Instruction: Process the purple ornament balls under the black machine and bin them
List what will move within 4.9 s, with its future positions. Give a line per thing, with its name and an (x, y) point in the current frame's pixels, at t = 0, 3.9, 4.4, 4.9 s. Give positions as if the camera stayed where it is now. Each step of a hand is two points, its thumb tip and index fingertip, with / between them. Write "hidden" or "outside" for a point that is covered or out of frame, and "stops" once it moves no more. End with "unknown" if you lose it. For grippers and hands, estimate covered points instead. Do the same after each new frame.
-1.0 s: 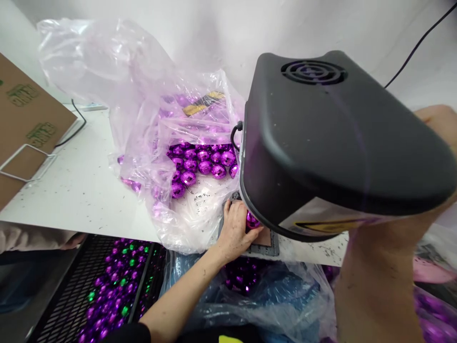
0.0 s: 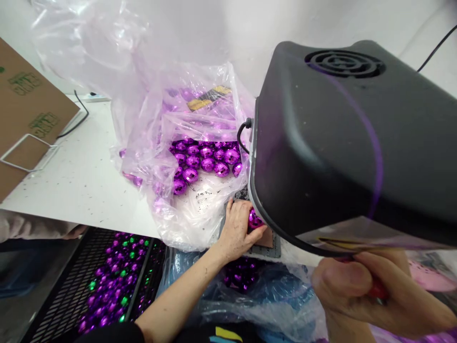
purple ornament ball: hidden (170, 219) (179, 213) (227, 221)
left hand: (266, 227)/(264, 214) (161, 232)/(167, 203) (180, 214)/(174, 206) (222, 218)/(227, 207)

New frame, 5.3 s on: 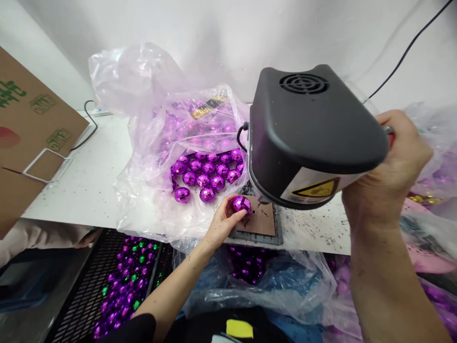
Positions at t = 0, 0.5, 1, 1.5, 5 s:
purple ornament ball: (241, 206) (254, 209) (253, 211) (246, 205) (255, 213)
red-handled drill press lever: (389, 136) (389, 137) (388, 135) (389, 137) (407, 166)
left hand: (247, 210)/(242, 197) (258, 216)/(255, 200) (257, 217)/(253, 200) (253, 209)/(249, 198) (263, 221)/(257, 204)
right hand: (351, 122)/(345, 137) (353, 121)/(346, 139) (352, 120)/(347, 140) (352, 118)/(347, 138) (383, 133)/(356, 147)

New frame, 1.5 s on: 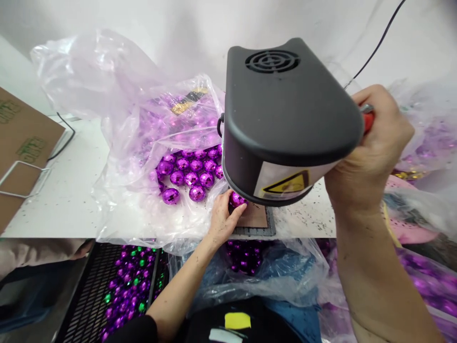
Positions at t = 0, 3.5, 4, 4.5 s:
purple ornament ball: (237, 200) (246, 208) hidden hidden
purple ornament ball: (197, 193) (197, 193) (198, 195) (215, 206)
red-handled drill press lever: (367, 118) (386, 148) hidden hidden
left hand: (244, 203)/(239, 193) (254, 215)/(247, 199) (204, 208)/(205, 192) (209, 202)/(215, 194)
right hand: (328, 100)/(326, 122) (360, 113)/(336, 131) unknown

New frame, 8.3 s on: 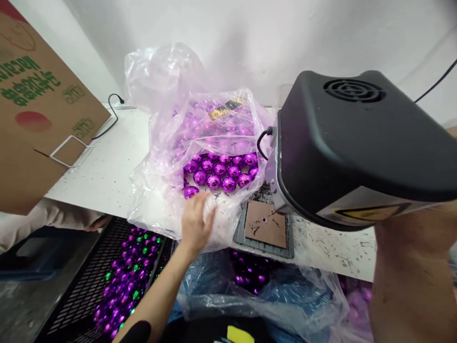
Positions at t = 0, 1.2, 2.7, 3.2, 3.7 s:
purple ornament ball: (191, 192) (259, 214) (269, 217) stops
red-handled drill press lever: hidden (456, 153) hidden (366, 275) outside
left hand: (216, 207)/(214, 193) (262, 219)/(255, 204) (277, 226)/(274, 212) (277, 227)/(275, 211) (274, 226)/(271, 208)

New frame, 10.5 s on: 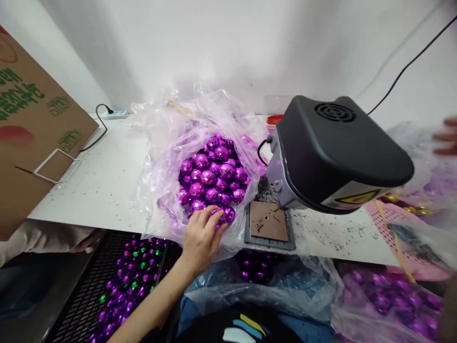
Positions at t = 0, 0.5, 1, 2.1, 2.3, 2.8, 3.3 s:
purple ornament ball: (216, 215) (212, 228) (229, 214) (259, 208) (263, 209) (270, 216) (271, 216)
left hand: (219, 223)/(221, 211) (218, 237)/(218, 233) (234, 219)/(225, 199) (267, 214)/(261, 197) (269, 216)/(263, 201) (272, 223)/(271, 207) (277, 221)/(272, 209)

